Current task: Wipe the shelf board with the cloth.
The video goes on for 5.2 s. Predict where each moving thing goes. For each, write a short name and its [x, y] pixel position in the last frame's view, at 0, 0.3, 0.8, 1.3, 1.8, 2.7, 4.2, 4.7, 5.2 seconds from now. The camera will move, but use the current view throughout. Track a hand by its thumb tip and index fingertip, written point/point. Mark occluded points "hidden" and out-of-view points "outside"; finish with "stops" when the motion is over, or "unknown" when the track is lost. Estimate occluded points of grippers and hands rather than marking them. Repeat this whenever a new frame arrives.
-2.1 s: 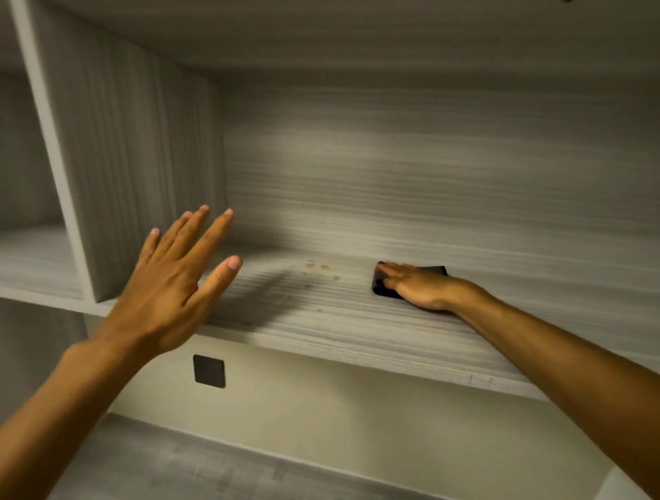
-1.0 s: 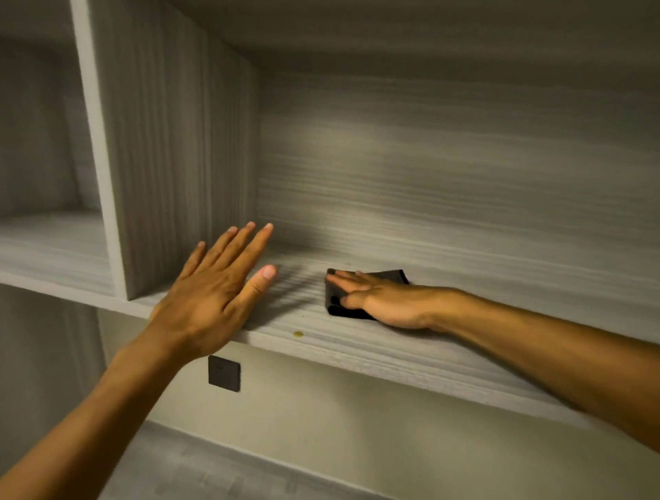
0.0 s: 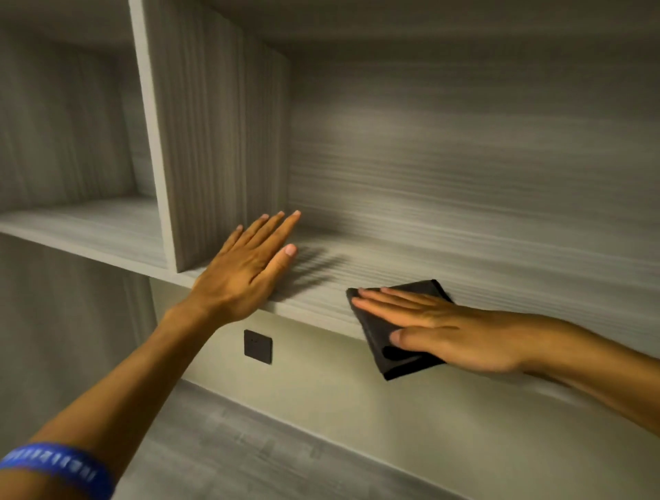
dark grey and blue cloth: [400, 326] [376, 314] [450, 345] [277, 289] [274, 244] [295, 228] [389, 252] [432, 258] [475, 264]
left hand: [288, 249]/[295, 212] [290, 253]/[300, 217] [296, 255]/[305, 217] [190, 257]/[210, 201] [223, 267]/[220, 204] [219, 237]/[221, 188] [323, 253]/[329, 207] [345, 251]/[351, 206] [439, 285]/[442, 232]
right hand: [385, 331]/[351, 294] [351, 316]/[325, 283] [427, 351]/[389, 308] [246, 288]/[233, 262] [236, 246]/[238, 243] [268, 234]/[274, 238] [375, 250]/[367, 235] unknown

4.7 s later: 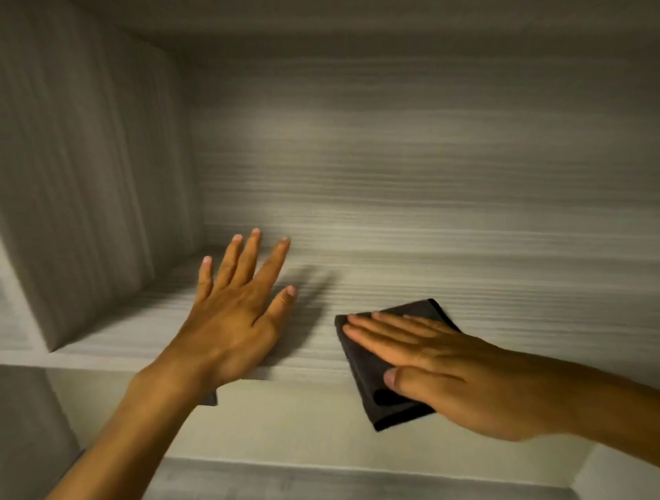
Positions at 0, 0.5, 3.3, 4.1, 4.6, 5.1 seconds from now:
dark grey and blue cloth: [378, 266] [420, 265] hidden hidden outside outside
left hand: [288, 289]/[286, 232] [397, 309]/[389, 248] outside outside outside outside

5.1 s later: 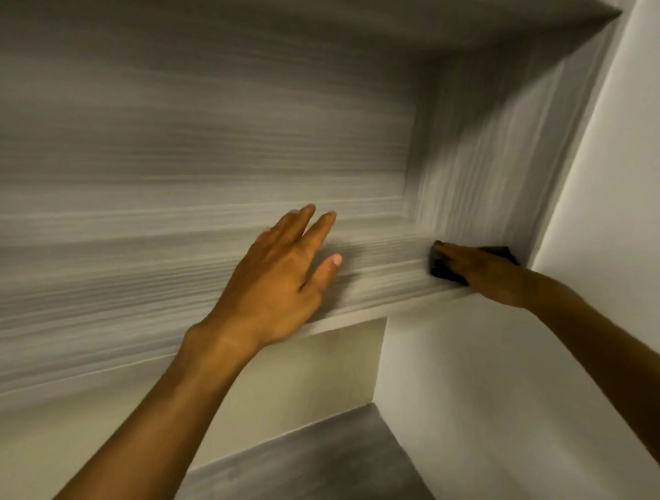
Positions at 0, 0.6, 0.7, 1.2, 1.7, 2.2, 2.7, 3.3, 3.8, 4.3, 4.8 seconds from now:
dark grey and blue cloth: [469, 264] [49, 374] outside outside [137, 274] [379, 238] [355, 230] outside outside outside outside
left hand: [328, 253]/[321, 199] outside outside outside outside [231, 241]/[230, 193] [36, 242]/[30, 190] outside unknown
right hand: [435, 265]/[427, 250] outside outside outside [87, 276]/[97, 257] [357, 232]/[353, 227] [323, 227]/[342, 219] outside outside unknown

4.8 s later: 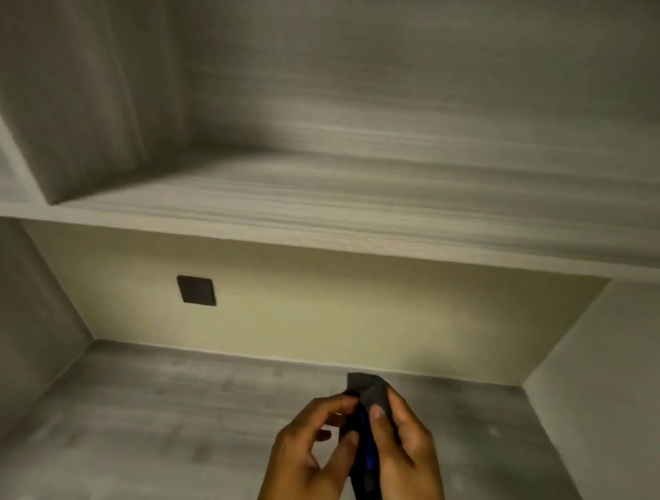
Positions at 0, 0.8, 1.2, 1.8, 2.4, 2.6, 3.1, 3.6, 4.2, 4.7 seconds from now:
dark grey and blue cloth: [367, 433] outside [404, 494] outside outside outside outside outside outside outside
left hand: [363, 444]/[371, 406] [412, 451]/[411, 459] [417, 435]/[423, 429] [423, 499]/[422, 465] [422, 487]/[427, 475] outside/[428, 463] [370, 480]/[365, 445] outside outside outside
right hand: [371, 415]/[358, 388] [424, 499]/[425, 431] outside/[415, 486] [426, 480]/[415, 471] [446, 467]/[442, 462] [437, 463]/[430, 453] [391, 477]/[384, 464] outside/[392, 498] outside outside

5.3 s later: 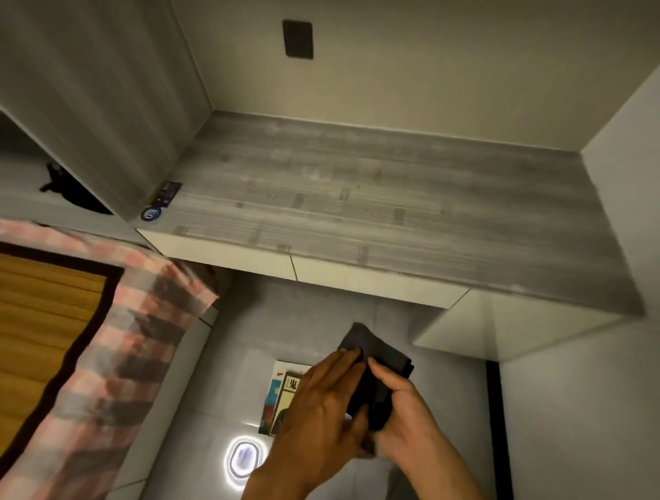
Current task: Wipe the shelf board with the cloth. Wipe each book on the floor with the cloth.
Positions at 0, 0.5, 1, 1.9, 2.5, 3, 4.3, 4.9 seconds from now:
dark grey and blue cloth: [373, 371] outside outside [353, 429] [345, 424] [338, 421] [337, 425] [365, 408]
white magazine with red title and forest photo: hidden [312, 454] [312, 454] [337, 428] [344, 431] stops
left hand: [372, 405]/[368, 350] outside outside/[292, 498] [326, 441]/[329, 423] [335, 442]/[333, 415] [336, 436]/[331, 410] [321, 445]/[323, 423] [321, 445]/[322, 425]
right hand: [363, 363]/[349, 359] outside outside [350, 424]/[350, 422] [333, 426]/[345, 414] [326, 428]/[333, 414] [340, 432]/[340, 416] [352, 411]/[361, 399]

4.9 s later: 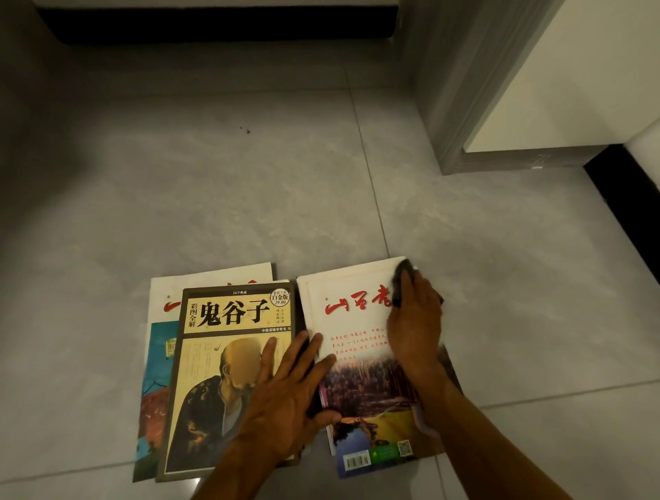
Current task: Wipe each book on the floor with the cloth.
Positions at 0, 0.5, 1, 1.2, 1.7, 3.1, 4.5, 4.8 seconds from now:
dark grey and blue cloth: [412, 289] [358, 303] [326, 311] [377, 294] [369, 343] [357, 406] [380, 286] [401, 376]
left hand: [343, 412]/[326, 365] [345, 412]/[327, 365] [345, 408]/[326, 362] [345, 409]/[320, 344] [348, 413]/[316, 339] [330, 385]/[313, 338] [330, 386]/[325, 355] [343, 377]/[330, 348]
right hand: [384, 309]/[396, 275] [347, 330]/[341, 289] [339, 327]/[311, 296] [367, 325]/[360, 286] [361, 370]/[355, 330] [357, 430]/[342, 397] [383, 305]/[372, 279] [405, 403]/[389, 372]

